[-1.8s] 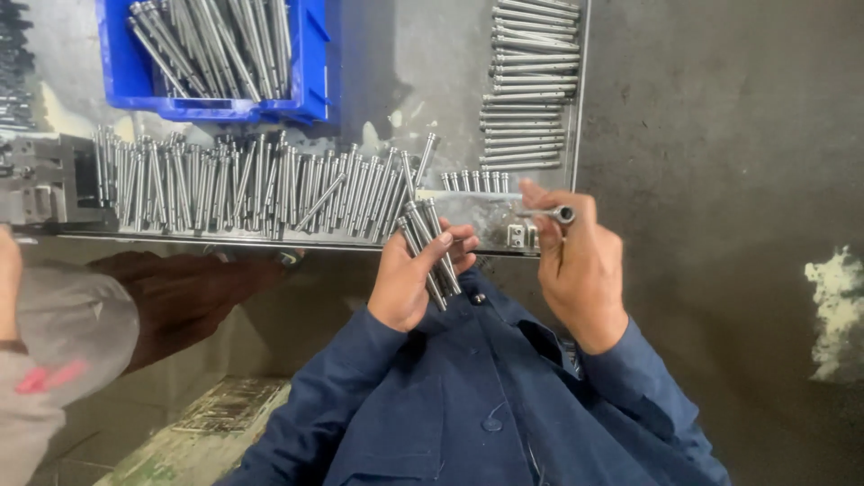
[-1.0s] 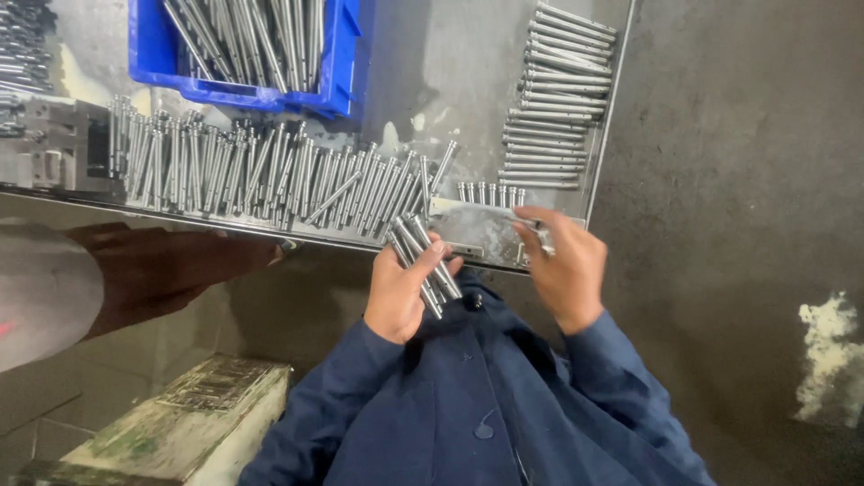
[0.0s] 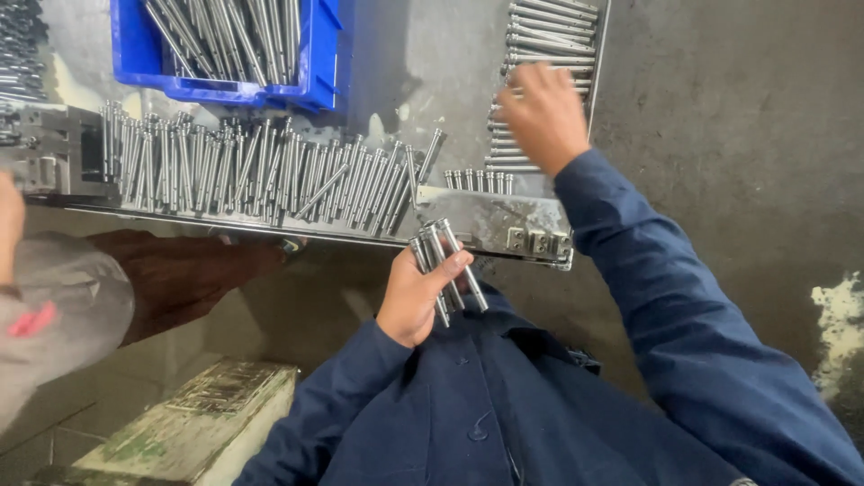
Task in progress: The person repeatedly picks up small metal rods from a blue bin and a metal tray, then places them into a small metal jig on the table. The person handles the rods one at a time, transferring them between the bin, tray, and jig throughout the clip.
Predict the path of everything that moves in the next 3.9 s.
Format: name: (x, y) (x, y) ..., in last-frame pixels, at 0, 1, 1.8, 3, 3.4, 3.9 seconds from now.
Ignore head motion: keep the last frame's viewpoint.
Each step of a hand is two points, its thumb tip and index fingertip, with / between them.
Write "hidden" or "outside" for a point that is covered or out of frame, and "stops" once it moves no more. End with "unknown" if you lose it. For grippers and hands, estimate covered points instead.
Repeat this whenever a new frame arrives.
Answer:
bunch of steel rods: (443, 266) (483, 284) (454, 278) (467, 258) (482, 257) (487, 255)
steel rod: hidden (536, 267) (571, 283) (571, 275) (574, 295) (569, 275)
left hand: (465, 253)/(461, 250) (520, 276)/(516, 268) (480, 261)/(480, 256) (495, 269)/(478, 266) (464, 263)/(462, 254) (463, 253)/(463, 253)
right hand: (508, 111)/(509, 103) (546, 277)/(525, 276) (586, 282)/(549, 296) (573, 272)/(540, 280) (595, 276)/(546, 307) (572, 276)/(546, 287)

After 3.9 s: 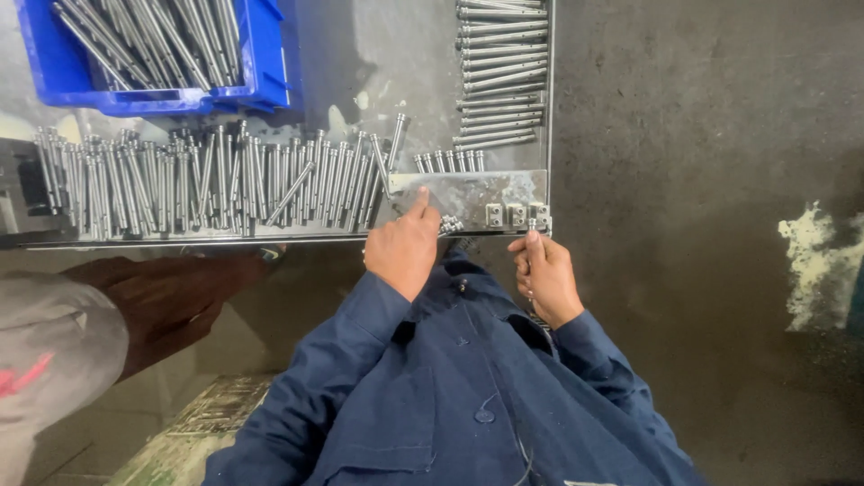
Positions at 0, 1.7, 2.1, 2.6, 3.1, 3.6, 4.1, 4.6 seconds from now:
bunch of steel rods: (447, 224) (347, 255) (387, 234) (450, 252) (445, 244) (440, 237) (419, 238) (421, 234)
steel rod: hidden hidden hidden (518, 231) (526, 227) (531, 179) (507, 182) (477, 80)
left hand: (423, 225)/(423, 226) (377, 246)/(374, 238) (401, 216)/(401, 195) (466, 240)/(466, 222) (451, 243)/(450, 214) (443, 231)/(440, 205) (425, 232)/(421, 207) (426, 228)/(427, 210)

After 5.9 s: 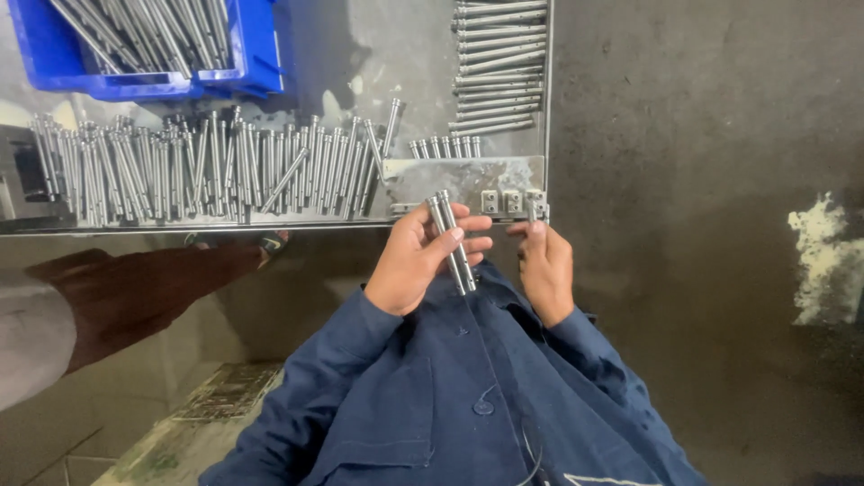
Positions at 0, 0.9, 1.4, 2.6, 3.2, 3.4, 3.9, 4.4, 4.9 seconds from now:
bunch of steel rods: (451, 242) (424, 222) (442, 223) (358, 250) (383, 225) hidden hidden hidden hidden
steel rod: (533, 220) (544, 248) (536, 229) hidden hidden hidden hidden hidden hidden
steel rod: hidden hidden hidden hidden hidden (481, 211) (524, 233) (532, 235) (529, 215)
steel rod: hidden hidden hidden hidden hidden (430, 251) (427, 241) (399, 254) (408, 248)
left hand: (462, 229)/(466, 211) (437, 231)/(435, 227) (434, 239)/(435, 215) (374, 251)/(362, 229) (381, 205)/(397, 186) (437, 224)/(454, 206) (440, 219)/(456, 211) (435, 253)/(434, 222) (443, 249)/(431, 224)
right hand: (538, 224)/(507, 231) (566, 230)/(521, 271) (539, 228)/(518, 243) outside (402, 224)/(410, 183) (478, 222)/(469, 203) (528, 237)/(503, 243) (539, 238)/(522, 266) (514, 210)/(520, 204)

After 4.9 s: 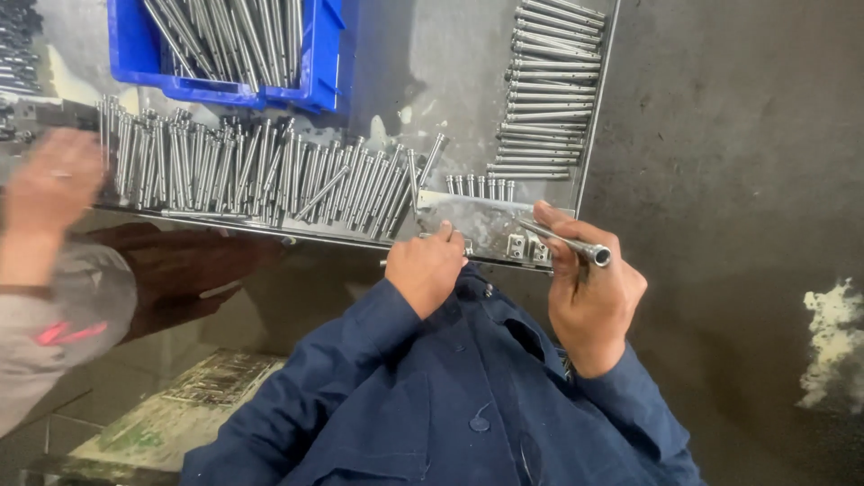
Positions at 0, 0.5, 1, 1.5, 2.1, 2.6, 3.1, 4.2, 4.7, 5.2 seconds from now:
steel rod: (563, 240) (524, 221) (552, 121) hidden hidden hidden hidden hidden hidden hidden
steel rod: (427, 255) (462, 248) (449, 250) (551, 254) (560, 260) (574, 215) (567, 217) hidden hidden hidden
large bunch of steel rods: hidden hidden hidden hidden (392, 182) (392, 182) (392, 182) hidden (409, 192) (401, 160)
left hand: (461, 262)/(453, 236) (466, 266)/(461, 237) (472, 245)/(474, 214) (516, 261)/(527, 242) (438, 221)/(446, 210) (433, 212)/(439, 203) (411, 202)/(412, 196) (430, 152)/(426, 133) (425, 160)/(426, 150) (421, 186)/(392, 149)
right hand: (550, 233)/(555, 228) (506, 214)/(512, 208) (546, 135)/(539, 129) (552, 257)/(532, 253) (562, 266)/(532, 273) (571, 211)/(577, 208) (550, 209)/(548, 205) (587, 169)/(584, 171) (582, 188)/(577, 191) (564, 200)/(559, 201)

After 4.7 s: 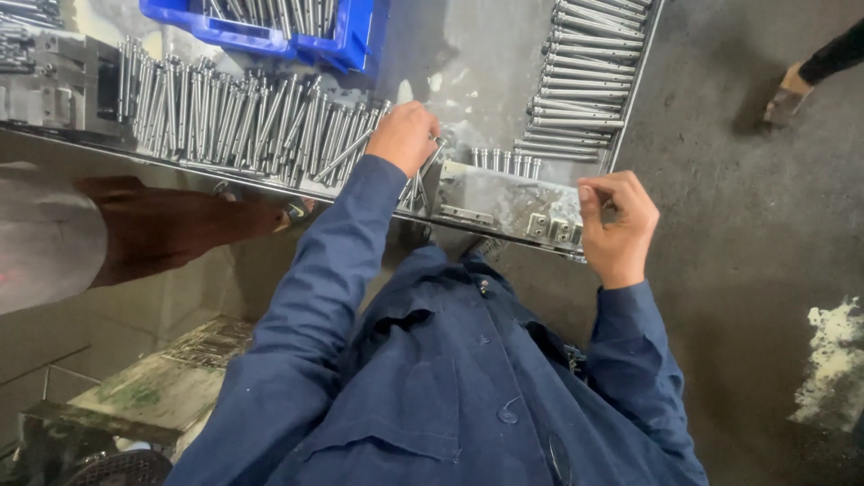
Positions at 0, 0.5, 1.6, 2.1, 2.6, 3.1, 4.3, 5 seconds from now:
large bunch of steel rods: (413, 175) (408, 142) (404, 130) (397, 122) (368, 117) (345, 123) (435, 197) (458, 200)
left hand: (432, 145)/(434, 135) (426, 171)/(400, 130) (432, 163)/(375, 97) (420, 152)/(375, 93) (398, 136)/(370, 108) (375, 112)/(351, 99) (461, 184)/(455, 165) (482, 193)/(476, 176)
right hand: (586, 182)/(582, 185) (567, 192)/(563, 193) (551, 198)/(548, 203) (547, 198)/(542, 201) (557, 205)/(549, 207) (532, 208)/(526, 211) (465, 179)/(470, 162) (569, 236)/(543, 238)

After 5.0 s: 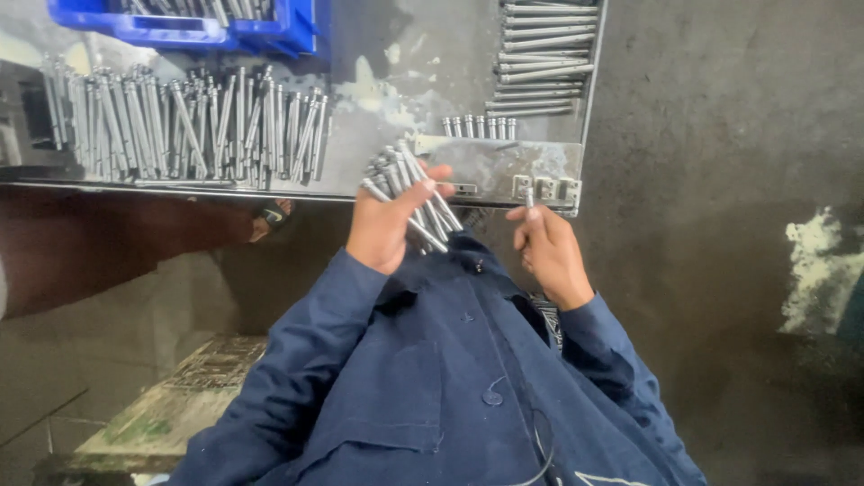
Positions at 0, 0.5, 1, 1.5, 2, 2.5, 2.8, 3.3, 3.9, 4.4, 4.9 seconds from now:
large bunch of steel rods: (410, 197) (389, 186) (398, 188) (404, 166) (449, 190) (463, 195) (456, 194) (459, 193) (385, 212) (362, 213) (363, 213)
steel rod: (531, 205) (556, 209) (556, 204) (559, 202) (557, 206) (556, 208) (547, 211) (653, 190) (516, 155) (538, 162) (502, 96)
left hand: (435, 185)/(427, 167) (411, 172)/(397, 153) (416, 171)/(403, 154) (436, 178)/(426, 152) (436, 204)/(434, 188) (447, 184)/(447, 181) (439, 177)/(440, 200) (436, 179)/(436, 202) (417, 203)/(408, 183) (390, 196)/(375, 179) (391, 201)/(369, 181)
right hand: (534, 212)/(509, 218) (562, 212)/(537, 214) (559, 206)/(526, 217) (560, 201)/(533, 229) (559, 205)/(536, 241) (556, 204)/(534, 239) (549, 216)/(532, 233) (614, 221)/(604, 214) (510, 155)/(514, 149) (528, 162)/(524, 151) (510, 111)/(504, 98)

